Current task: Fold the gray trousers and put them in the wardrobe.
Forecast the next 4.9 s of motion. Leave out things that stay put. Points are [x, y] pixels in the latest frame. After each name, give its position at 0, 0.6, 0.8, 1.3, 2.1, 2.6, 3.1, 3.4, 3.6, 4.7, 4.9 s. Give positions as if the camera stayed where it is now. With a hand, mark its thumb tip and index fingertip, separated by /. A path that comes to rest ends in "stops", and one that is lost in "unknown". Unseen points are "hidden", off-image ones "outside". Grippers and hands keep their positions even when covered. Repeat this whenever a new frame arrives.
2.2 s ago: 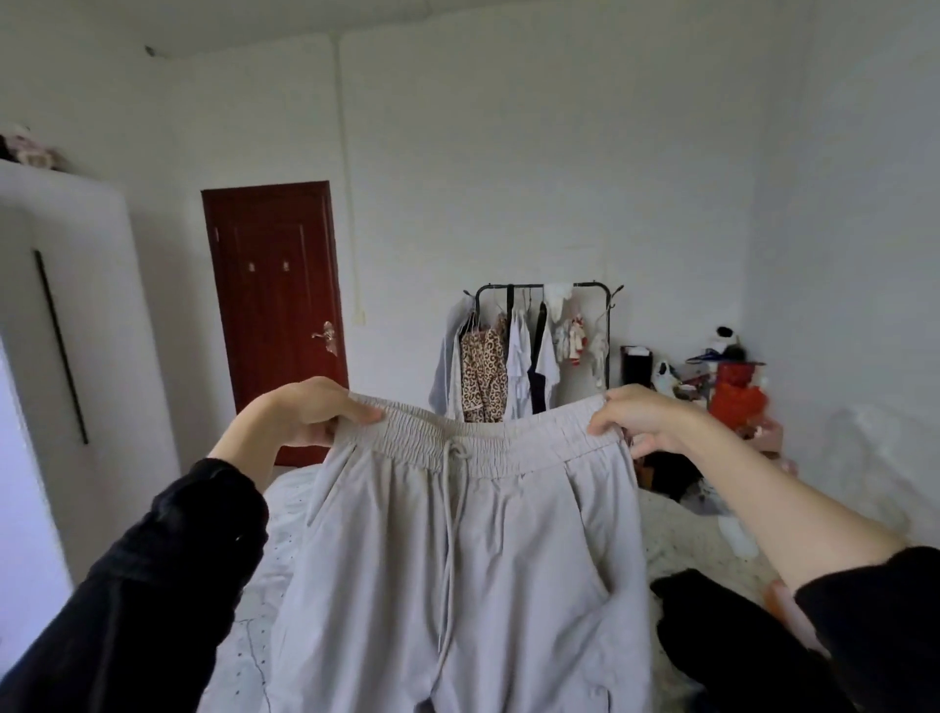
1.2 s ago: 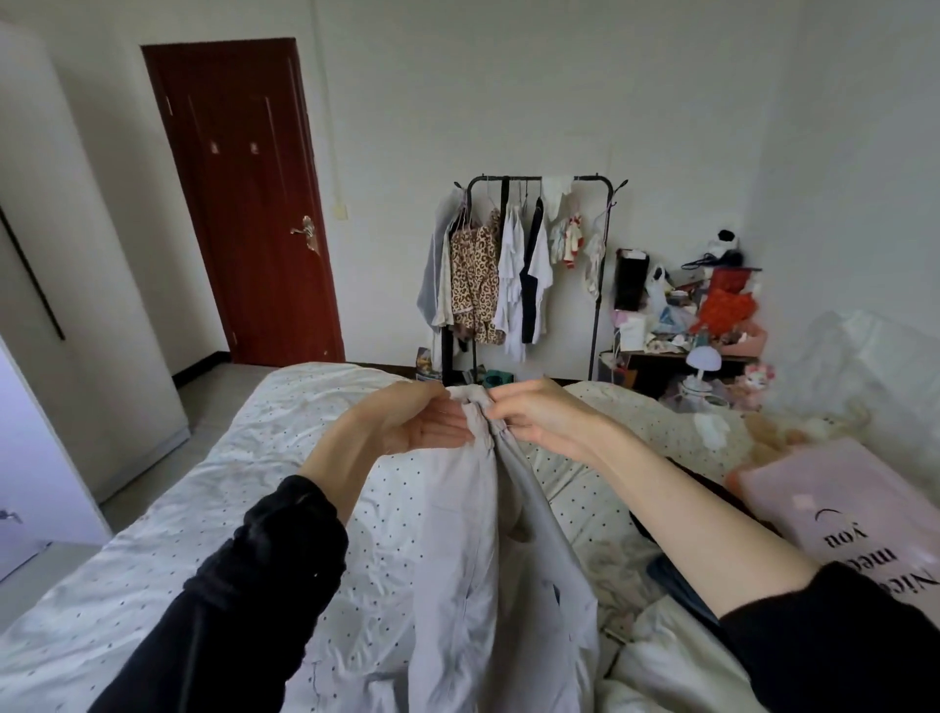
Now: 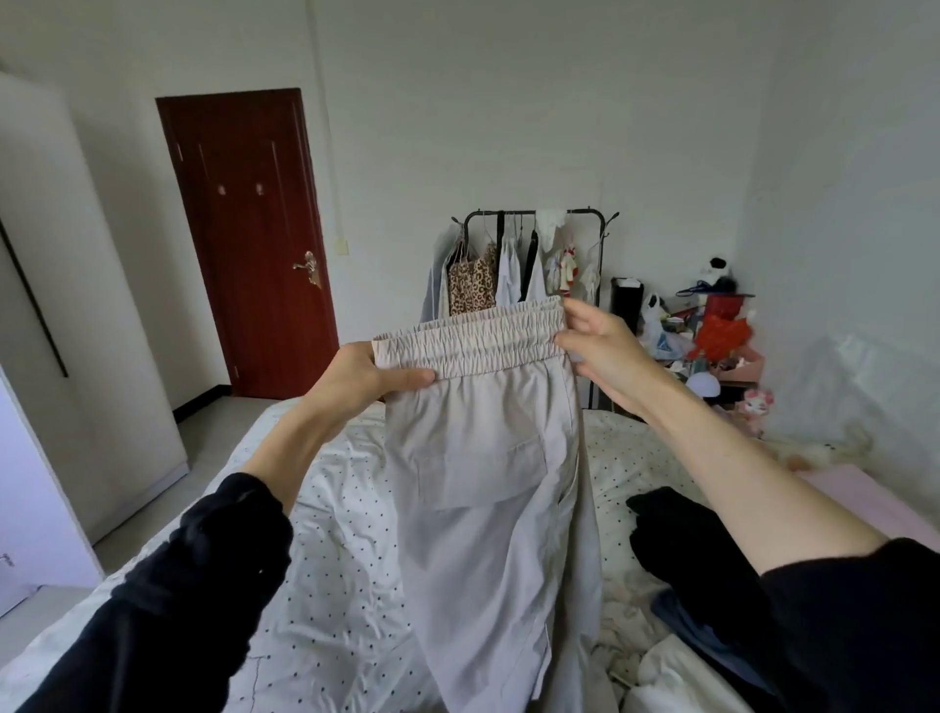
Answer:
gray trousers: [492, 522] [462, 416] [450, 286] [414, 64] [375, 381] [361, 607] [300, 564] [287, 610] [302, 613] [239, 614] [249, 617]
left hand: [436, 381]/[425, 375] [414, 196]/[402, 189] outside outside [284, 127]/[261, 117] [291, 477]/[266, 477] [225, 470]/[211, 475] [145, 554]/[137, 560] [137, 572]/[128, 578] [133, 583]/[129, 610] [136, 578]/[114, 599]
right hand: [553, 341]/[535, 300] [516, 249]/[523, 239] [506, 76]/[506, 59] outside [426, 190]/[421, 172] [394, 468]/[391, 463] [311, 438]/[319, 431] [271, 549]/[284, 527] [252, 584]/[266, 562] [182, 599]/[219, 574] [195, 596]/[224, 576]

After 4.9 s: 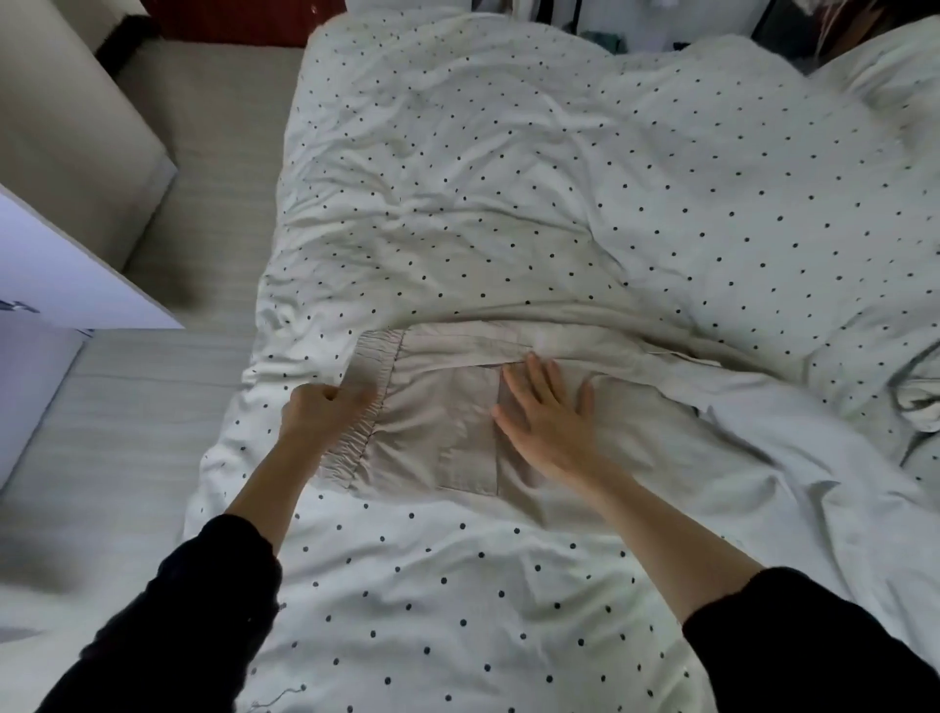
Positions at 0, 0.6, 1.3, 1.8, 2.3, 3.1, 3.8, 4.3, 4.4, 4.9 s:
gray trousers: [646, 441] outside [840, 499] [707, 450] [543, 482] [548, 483] [595, 466] [578, 477] [584, 478] [628, 505]
left hand: [380, 388]/[353, 419] [824, 370]/[791, 356] [702, 442]/[639, 416] [459, 412]/[417, 396] [274, 526]/[239, 514] [656, 485]/[668, 433] [665, 451]/[674, 407] [722, 564]/[710, 498] [715, 569]/[717, 498] [731, 614]/[756, 563]
right hand: [494, 403]/[505, 362] [905, 399]/[808, 393] [762, 493]/[748, 462] [579, 484]/[599, 400] [454, 522]/[431, 466] [756, 524]/[750, 509] [805, 442]/[815, 409] [791, 534]/[802, 544] [814, 536]/[818, 540] [900, 609]/[912, 608]

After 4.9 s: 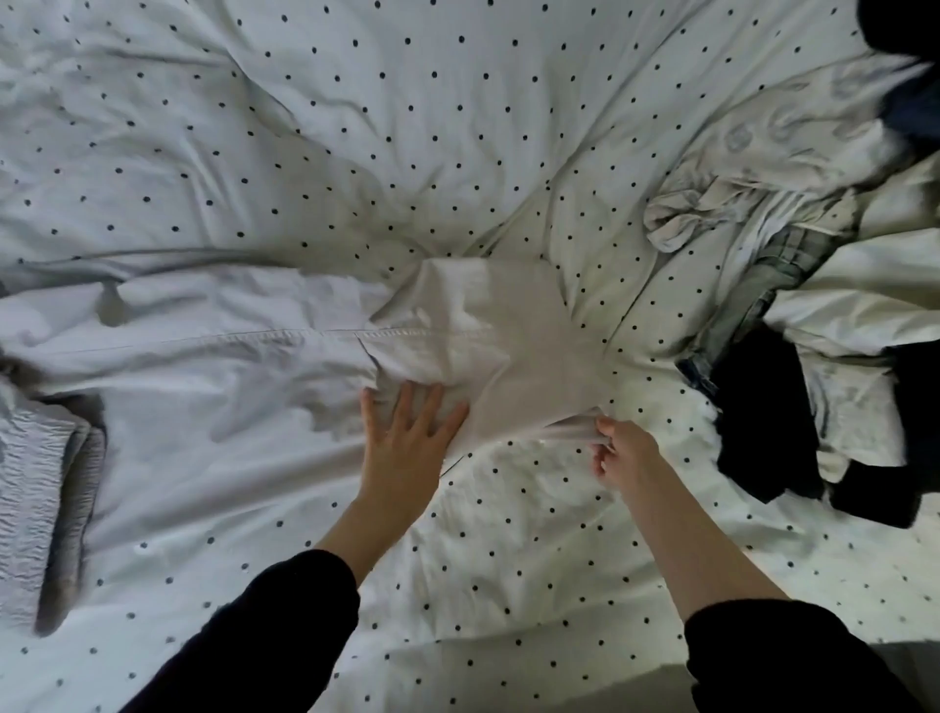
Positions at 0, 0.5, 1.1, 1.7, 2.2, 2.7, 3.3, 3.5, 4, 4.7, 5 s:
gray trousers: [279, 390] [314, 413] [313, 419] [260, 460] [242, 417] [238, 419] [144, 477] [278, 430] [392, 443] [503, 419] [555, 428]
left hand: [409, 472]/[444, 418] [473, 483]/[514, 430] [474, 514]/[496, 459] [42, 466]/[92, 382] outside outside outside [287, 447]/[293, 415] [258, 469]/[186, 424] [530, 444]/[536, 422] [496, 426]/[480, 396]
right hand: [591, 431]/[597, 428] [673, 443]/[674, 446] [670, 460]/[664, 476] [193, 484]/[208, 409] [122, 513]/[106, 472] [76, 354]/[77, 324] [184, 373]/[179, 392] [397, 359]/[360, 368] [346, 456]/[371, 403] [602, 378]/[549, 389] [627, 392]/[633, 376]

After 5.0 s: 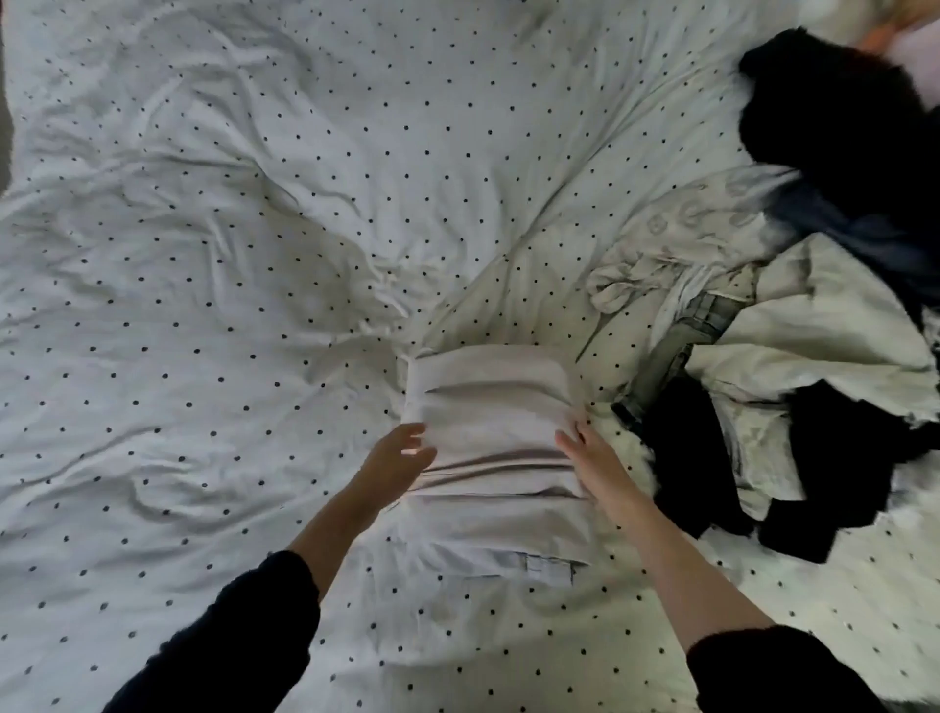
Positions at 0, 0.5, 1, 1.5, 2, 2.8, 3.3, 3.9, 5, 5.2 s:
gray trousers: [495, 459] [493, 456] [494, 462] [495, 463] [387, 410] hidden hidden hidden hidden hidden
left hand: [435, 448]/[427, 425] [446, 434]/[420, 372] [465, 469]/[476, 407] [455, 489]/[467, 450] [315, 435]/[341, 400] unknown
right hand: [552, 427]/[566, 418] [532, 463]/[568, 400] [507, 485]/[514, 414] [516, 486]/[522, 451] [435, 414]/[418, 370] unknown

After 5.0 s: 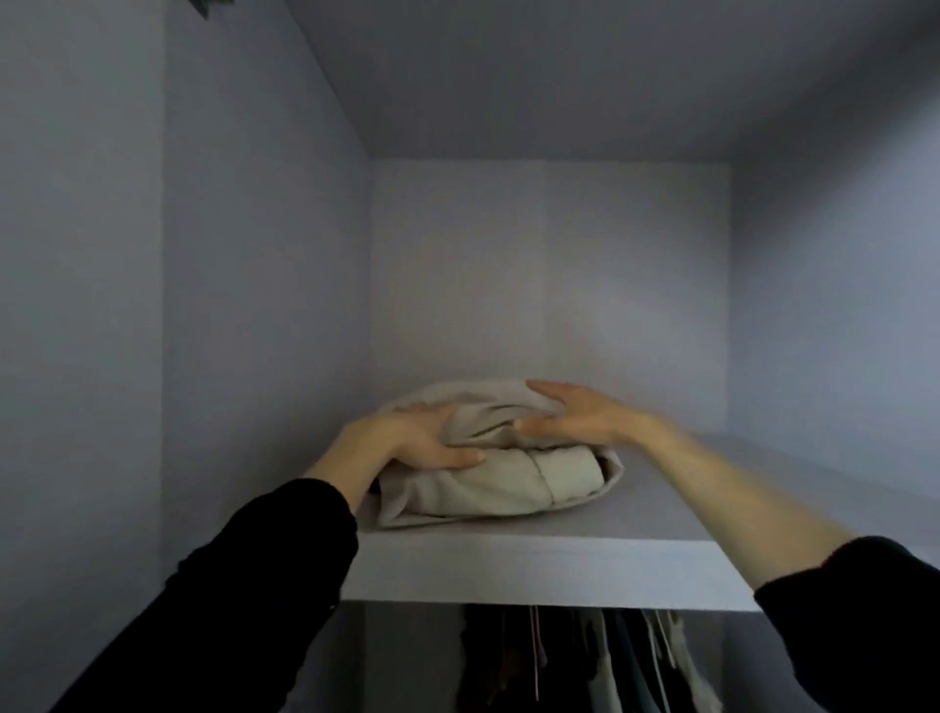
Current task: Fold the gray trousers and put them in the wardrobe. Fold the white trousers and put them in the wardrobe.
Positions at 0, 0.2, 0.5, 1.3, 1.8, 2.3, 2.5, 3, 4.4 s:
gray trousers: [496, 453] [479, 454] [446, 443] [432, 425] [524, 478] hidden hidden hidden hidden
left hand: [480, 453]/[456, 396] [486, 475]/[467, 434] [441, 473]/[430, 431] [415, 450]/[409, 414] outside unknown
right hand: [513, 427]/[524, 380] [498, 454]/[498, 432] [459, 465]/[459, 431] [452, 431]/[450, 418] outside unknown

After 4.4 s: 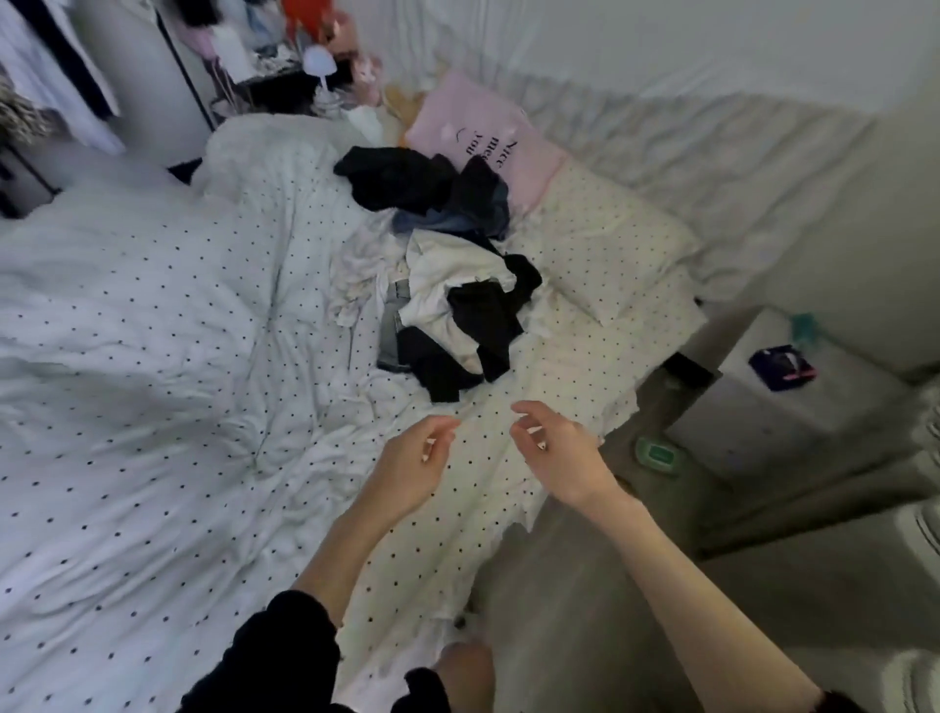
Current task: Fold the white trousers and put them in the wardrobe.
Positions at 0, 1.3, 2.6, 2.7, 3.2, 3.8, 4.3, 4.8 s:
white trousers: [448, 276] [442, 235] [354, 181] [351, 181] [353, 145] [336, 158] [399, 242] [342, 192]
left hand: [452, 430]/[464, 422] [456, 285]/[455, 281] outside outside outside outside [340, 150]/[314, 165] [323, 174]/[316, 187]
right hand: [514, 426]/[509, 402] [467, 232]/[461, 238] [367, 39]/[338, 26] [358, 40]/[321, 37] [332, 51]/[298, 25] [386, 154]/[407, 152] [338, 131]/[324, 124] [281, 63]/[267, 69]

